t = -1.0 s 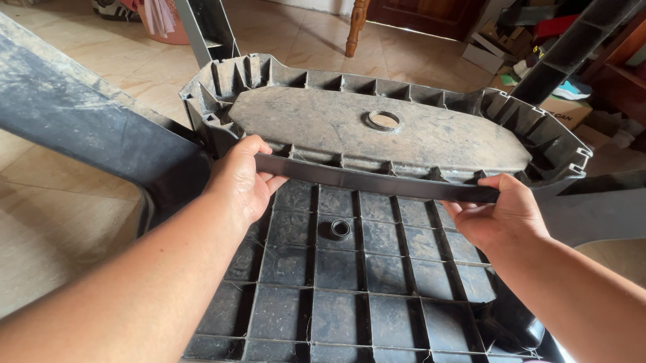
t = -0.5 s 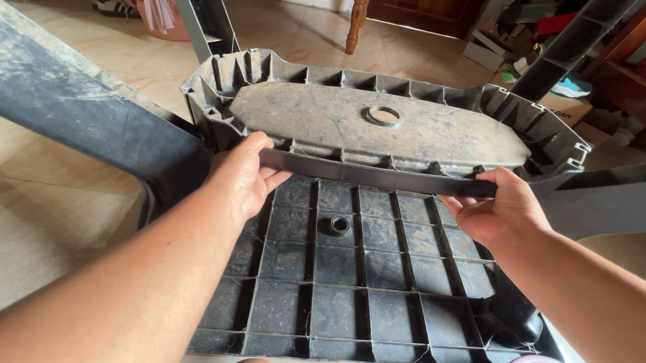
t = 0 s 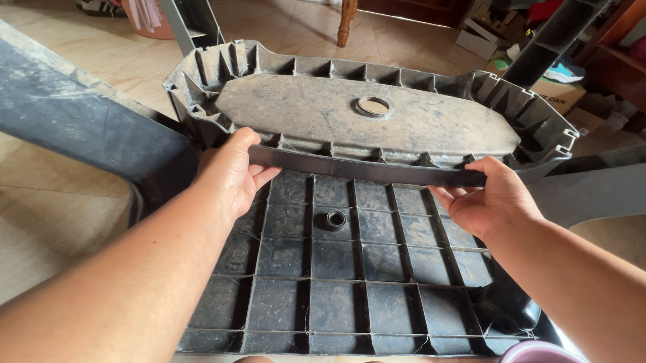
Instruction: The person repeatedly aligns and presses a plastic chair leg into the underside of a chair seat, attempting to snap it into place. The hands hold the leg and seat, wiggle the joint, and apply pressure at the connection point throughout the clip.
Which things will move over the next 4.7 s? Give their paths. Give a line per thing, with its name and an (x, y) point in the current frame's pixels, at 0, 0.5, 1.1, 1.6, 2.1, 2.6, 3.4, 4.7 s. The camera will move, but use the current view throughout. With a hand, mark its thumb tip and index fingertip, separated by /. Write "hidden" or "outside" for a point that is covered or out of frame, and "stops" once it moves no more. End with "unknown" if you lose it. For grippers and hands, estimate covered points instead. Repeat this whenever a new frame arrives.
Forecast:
left hand: (258, 136)/(259, 137) (257, 138)/(258, 139) (252, 136)/(255, 141) (295, 135)/(288, 158) (313, 148)/(316, 157) (319, 163)/(324, 170) (320, 146)/(322, 151) (313, 148)/(315, 153)
right hand: (470, 165)/(465, 169) (468, 164)/(458, 170) (487, 163)/(485, 169) (488, 162)/(486, 168) (491, 164)/(490, 169) (501, 161)/(499, 163) (500, 167)/(497, 170) (489, 167)/(485, 172)

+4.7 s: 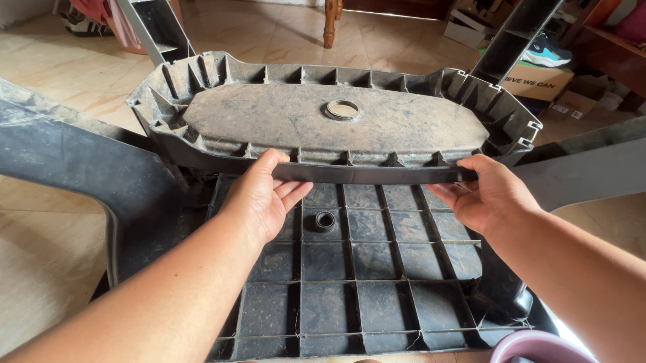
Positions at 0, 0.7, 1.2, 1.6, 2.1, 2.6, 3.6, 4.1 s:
left hand: (287, 155)/(292, 159) (278, 151)/(282, 196) (266, 118)/(227, 83) (262, 131)/(213, 116) stops
right hand: (465, 163)/(462, 168) (467, 164)/(464, 170) (466, 164)/(462, 170) (464, 163)/(460, 169) (463, 164)/(461, 170) (464, 161)/(460, 169) (481, 156)/(464, 165) (479, 157)/(471, 168)

